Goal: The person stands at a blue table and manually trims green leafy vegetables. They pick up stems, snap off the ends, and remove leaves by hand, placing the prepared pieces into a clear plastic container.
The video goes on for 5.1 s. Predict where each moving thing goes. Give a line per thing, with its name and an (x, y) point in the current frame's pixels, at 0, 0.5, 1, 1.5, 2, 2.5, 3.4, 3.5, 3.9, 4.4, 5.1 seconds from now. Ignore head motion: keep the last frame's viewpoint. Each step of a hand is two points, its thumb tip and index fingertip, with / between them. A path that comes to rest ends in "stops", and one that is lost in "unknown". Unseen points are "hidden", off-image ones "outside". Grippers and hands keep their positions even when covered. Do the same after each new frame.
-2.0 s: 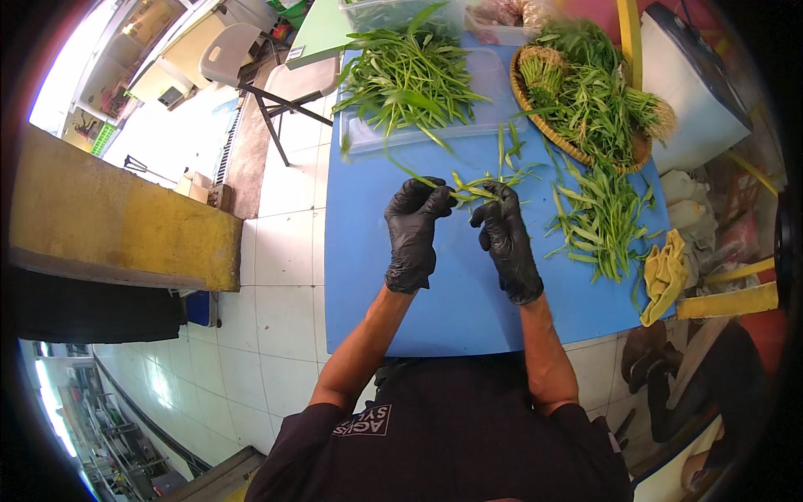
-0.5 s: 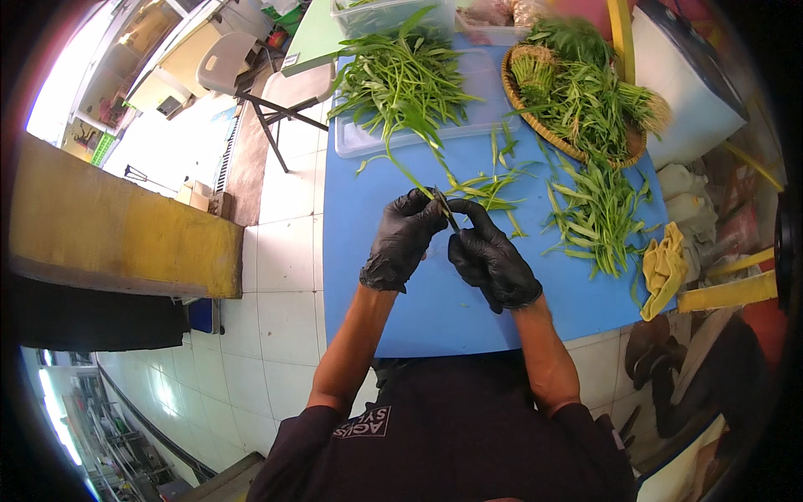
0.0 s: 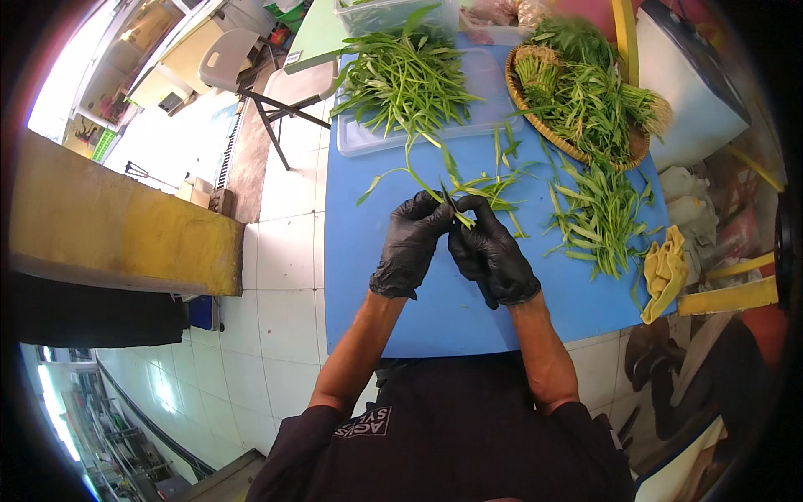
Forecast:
small dark paring knife: (449, 207) (445, 205) (441, 205) (442, 212) (561, 240) (632, 260) (507, 214) (504, 215) (524, 224) (493, 216) (514, 210)
thin leafy green stem: (427, 188) (426, 191) (431, 200) (434, 201) (434, 167) hidden hidden hidden hidden hidden hidden
green sprig with narrow leaves: hidden hidden hidden hidden hidden hidden (446, 176) (434, 181) (430, 179) (440, 180) (443, 173)
left hand: (450, 205)/(451, 204) (441, 203)/(443, 203) (437, 203)/(440, 209) (429, 187)/(439, 197) (420, 154)/(428, 148) (363, 120)/(352, 112) (470, 213)/(471, 203) (462, 214)/(463, 205) (448, 209)/(449, 205) (453, 203)/(456, 204) (458, 202)/(459, 200)
right hand: (464, 229)/(457, 210) (462, 227)/(453, 210) (458, 227)/(448, 210) (455, 222)/(447, 212) (446, 202)/(439, 179) (620, 256)/(628, 250) (475, 225)/(476, 224) (470, 223)/(472, 221) (501, 211)/(509, 197) (461, 212)/(469, 205) (472, 214)/(471, 210)

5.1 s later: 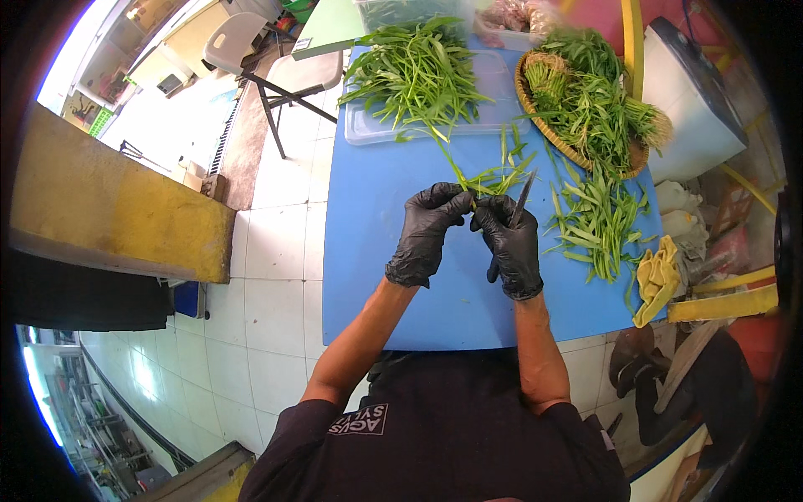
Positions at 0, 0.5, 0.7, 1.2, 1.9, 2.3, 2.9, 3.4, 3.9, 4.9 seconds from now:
small dark paring knife: (519, 208) (574, 234) (590, 242) (621, 259) (666, 252) (644, 258) (597, 271) (610, 262) (549, 263) (547, 229)
green sprig with narrow leaves: (453, 167) (423, 175) (446, 177) (386, 93) hidden hidden hidden hidden hidden hidden
short leafy green sprig: hidden hidden hidden hidden (603, 235) (589, 231) (496, 190) (437, 176) (463, 176) (448, 191)
left hand: (467, 196)/(467, 195) (467, 202)/(466, 197) (459, 186)/(461, 185) (410, 117)/(394, 93) (479, 209)/(479, 200) (498, 228)/(498, 220) (529, 220)/(526, 221) (460, 189)/(466, 190) (474, 202)/(475, 196) (471, 209)/(473, 199)
right hand: (479, 209)/(477, 206) (479, 212)/(479, 199) (483, 216)/(494, 204) (614, 256)/(620, 257) (653, 238)/(658, 232) (643, 238)/(647, 231) (551, 252)/(564, 244) (564, 247)/(574, 238) (515, 236)/(530, 226) (475, 202)/(484, 185)

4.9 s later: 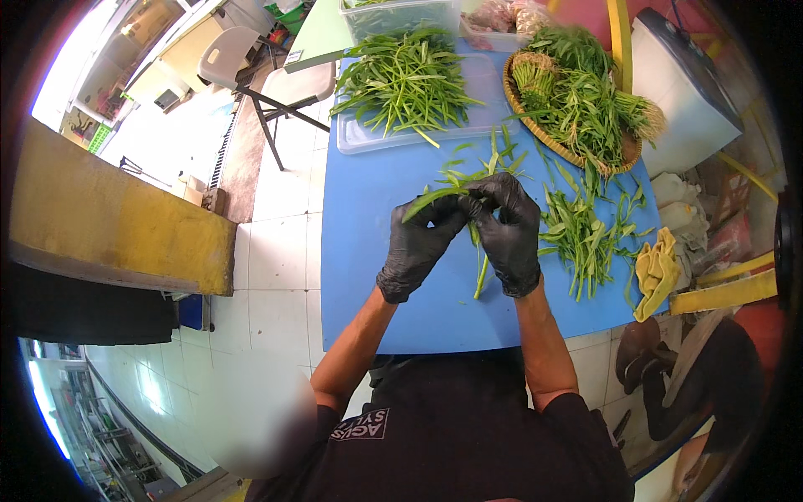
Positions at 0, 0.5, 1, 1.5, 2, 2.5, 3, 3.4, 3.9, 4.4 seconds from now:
small dark paring knife: (540, 228) (539, 213) (476, 253) (542, 257) hidden hidden hidden hidden hidden (523, 214)
short leafy green sprig: (439, 195) (396, 91) hidden hidden hidden hidden hidden hidden hidden hidden
thick green stem with broad leaves: (481, 257) (481, 257) (480, 241) (438, 181) (437, 179) (416, 192) (467, 169) (447, 163) (421, 156) (441, 172)
left hand: (463, 211)/(464, 202) (418, 82)/(425, 89) (442, 132)/(435, 134) (459, 215)/(460, 212) (455, 206)/(454, 205) (451, 193)/(454, 196) (466, 210)/(468, 196) (457, 181)/(466, 182) (416, 143)/(421, 147) (459, 176)/(457, 176)
right hand: (466, 204)/(474, 187) (519, 211)/(521, 201) (479, 268)/(492, 264) (485, 239)/(493, 225) (457, 226)/(465, 211) (511, 244)/(509, 235) (468, 214)/(466, 192) (470, 208)/(470, 198) (531, 233)/(526, 217) (481, 215)/(477, 199)

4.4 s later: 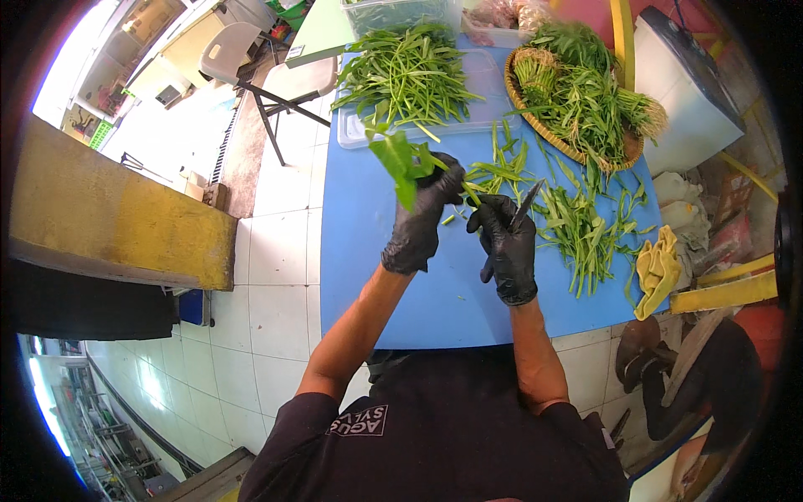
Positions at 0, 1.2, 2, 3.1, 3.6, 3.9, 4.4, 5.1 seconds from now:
small dark paring knife: (523, 208) (464, 219) (451, 207) (449, 209) (447, 204) (446, 203) (448, 205) hidden
thick green stem with broad leaves: (439, 164) (420, 168) (431, 175) (435, 191) (438, 197) (441, 198) (449, 210) (408, 126)
left hand: (459, 170)/(457, 170) (434, 186)/(440, 193) (447, 200)/(451, 201) (442, 200)/(443, 200) (432, 194)/(436, 196) (434, 193)/(442, 193) (439, 201)/(446, 193) (410, 109)/(414, 101)
right hand: (480, 209)/(477, 194) (476, 233)/(463, 206) (466, 226)/(456, 212) (458, 225)/(449, 209) (463, 226)/(451, 204) (464, 227)/(452, 209) (460, 224)/(451, 211) (466, 216)/(462, 191)

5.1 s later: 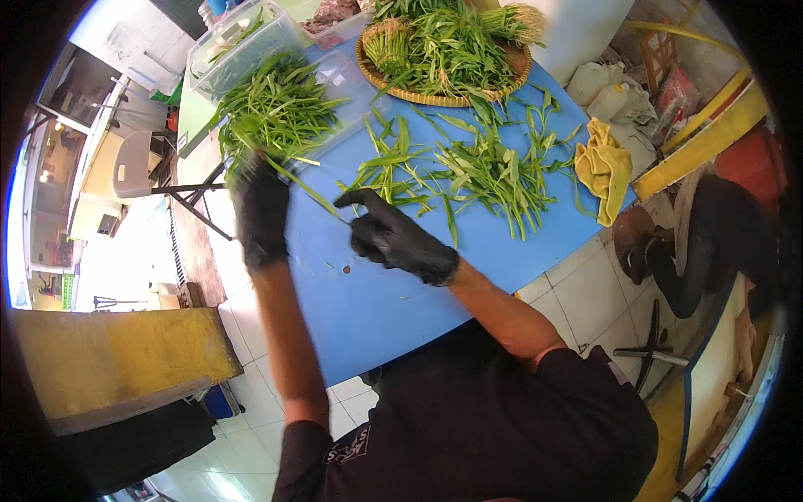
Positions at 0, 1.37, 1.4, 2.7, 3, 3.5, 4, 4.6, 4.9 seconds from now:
small dark paring knife: hidden (497, 174) (494, 173) (390, 175) (406, 184) (383, 225) (382, 195) (399, 185) (406, 181)
green stem with long leaves: hidden (433, 171) (429, 172) (327, 207) (300, 207) (300, 208) (338, 212) (311, 192) (285, 193)
left hand: (274, 155)/(277, 143) (450, 206)/(445, 183) (456, 206)/(451, 181) (349, 219)/(351, 216) (326, 215)/(332, 210) (323, 213)/(333, 208) (352, 229)/(356, 225) (312, 185)/(317, 183) (276, 180)/(280, 182)
right hand: (361, 226)/(348, 205) (481, 171)/(477, 159) (485, 168)/(481, 154) (354, 214)/(356, 208) (387, 189)/(388, 169) (353, 238)/(349, 230) (347, 222)/(346, 213) (358, 218)/(355, 203) (395, 189)/(395, 160)

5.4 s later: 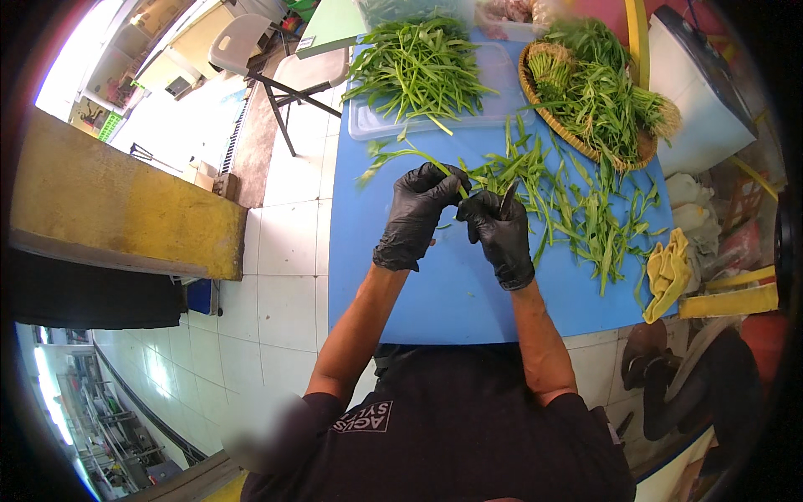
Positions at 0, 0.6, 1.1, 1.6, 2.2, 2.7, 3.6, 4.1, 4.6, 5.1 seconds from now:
small dark paring knife: (507, 201) (466, 199) (464, 200) (465, 200) (454, 189) (453, 187) (448, 159) hidden hidden hidden
green stem with long leaves: (427, 158) (419, 149) (415, 151) (415, 151) (416, 159) (430, 164) (444, 162) (393, 52) hidden hidden
leafy water spinach stalk: hidden hidden hidden hidden hidden hidden hidden hidden (605, 239) (651, 167)
left hand: (454, 176)/(459, 178) (446, 177)/(448, 180) (442, 174)/(448, 182) (445, 176)/(450, 183) (444, 179)/(447, 185) (447, 180)/(451, 182) (451, 172)/(457, 174) (394, 52)/(376, 50) (428, 181)/(429, 171) (446, 196)/(450, 186)
right hand: (462, 205)/(461, 212) (479, 217)/(463, 192) (479, 220)/(464, 191) (478, 219)/(464, 192) (472, 214)/(462, 200) (466, 210)/(460, 198) (463, 187)/(458, 172) (562, 228)/(562, 197) (610, 278)/(619, 273) (633, 225)/(640, 219)

